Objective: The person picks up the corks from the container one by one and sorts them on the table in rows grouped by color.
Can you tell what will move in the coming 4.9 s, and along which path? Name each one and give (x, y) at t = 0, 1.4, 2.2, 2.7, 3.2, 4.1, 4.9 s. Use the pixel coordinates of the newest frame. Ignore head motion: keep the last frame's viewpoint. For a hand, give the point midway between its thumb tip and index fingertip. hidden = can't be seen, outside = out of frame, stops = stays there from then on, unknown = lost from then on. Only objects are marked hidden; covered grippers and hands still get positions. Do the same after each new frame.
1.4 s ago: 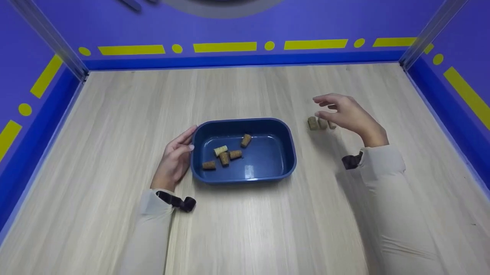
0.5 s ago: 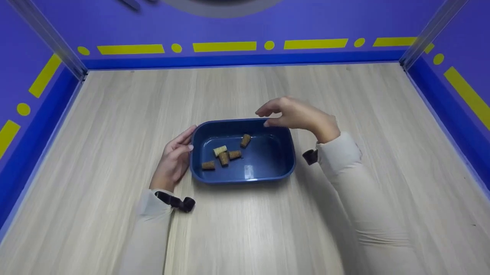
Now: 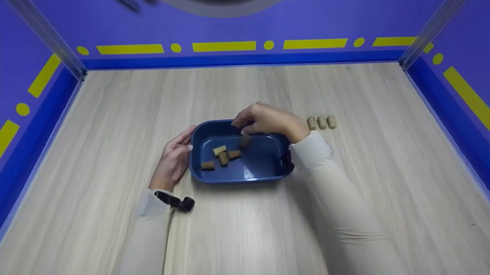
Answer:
light tan cork: (220, 150) (218, 151) (220, 150) (223, 145) (230, 141) (251, 124) (279, 115)
right hand: (241, 133) (221, 150) (222, 151) (223, 146) (228, 144) (253, 126) (282, 118)

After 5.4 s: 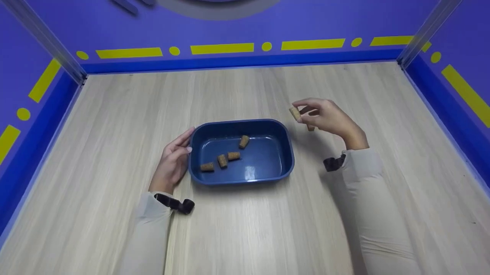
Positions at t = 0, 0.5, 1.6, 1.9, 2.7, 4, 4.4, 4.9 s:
light tan cork: (296, 114) (311, 112) (336, 115) (340, 118) (339, 122) stops
right hand: (298, 116) (314, 114) (339, 117) (344, 120) (343, 123) (341, 115) (329, 109) (304, 109)

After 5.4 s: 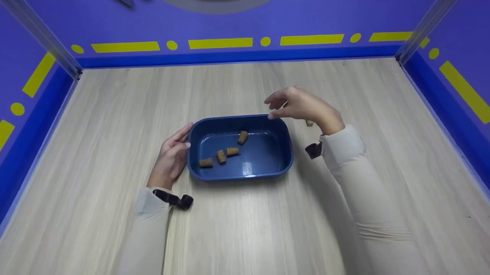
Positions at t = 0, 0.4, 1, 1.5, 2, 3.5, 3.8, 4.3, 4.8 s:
dark brown cork: (243, 137) (243, 137) (243, 137) (240, 139) (241, 140) (250, 120) (265, 114) (289, 114) (306, 122)
right hand: (270, 114) (256, 123) (247, 136) (244, 143) (243, 148) (253, 125) (268, 117) (294, 117) (310, 125)

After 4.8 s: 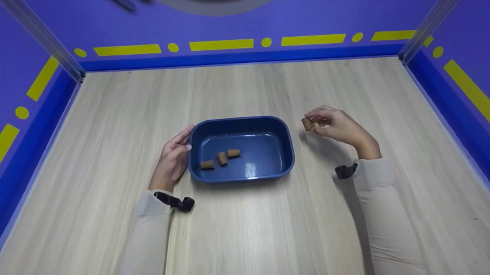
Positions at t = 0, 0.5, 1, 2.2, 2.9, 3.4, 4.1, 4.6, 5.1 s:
dark brown cork: (307, 124) (314, 131) (315, 135) stops
right hand: (311, 126) (319, 134) (320, 137) (312, 124) (277, 125) (251, 136) (237, 150) (235, 154) (234, 154)

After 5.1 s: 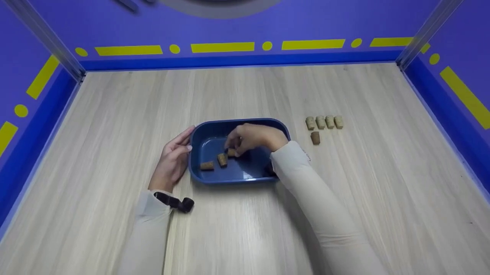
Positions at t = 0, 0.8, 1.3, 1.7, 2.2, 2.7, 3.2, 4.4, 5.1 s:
dark brown cork: (233, 153) (242, 137) (254, 129) (271, 125) (295, 125) (315, 131) (323, 134) stops
right hand: (234, 155) (246, 141) (257, 134) (272, 130) (297, 129) (318, 132) (326, 137) (327, 139) (327, 134)

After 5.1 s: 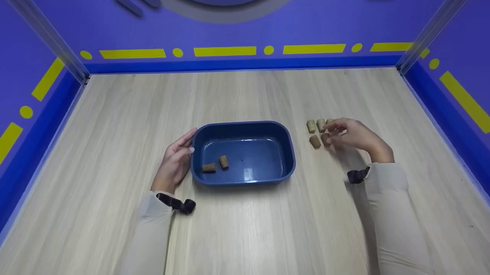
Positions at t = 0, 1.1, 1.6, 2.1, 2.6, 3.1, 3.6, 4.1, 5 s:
dark brown cork: (224, 162) (224, 162) (224, 162) (224, 162) (224, 162) (224, 162) (224, 159) (223, 158) (234, 151)
right hand: (328, 137) (295, 122) (268, 130) (242, 143) (230, 155) (226, 162) (226, 164) (227, 163) (237, 157)

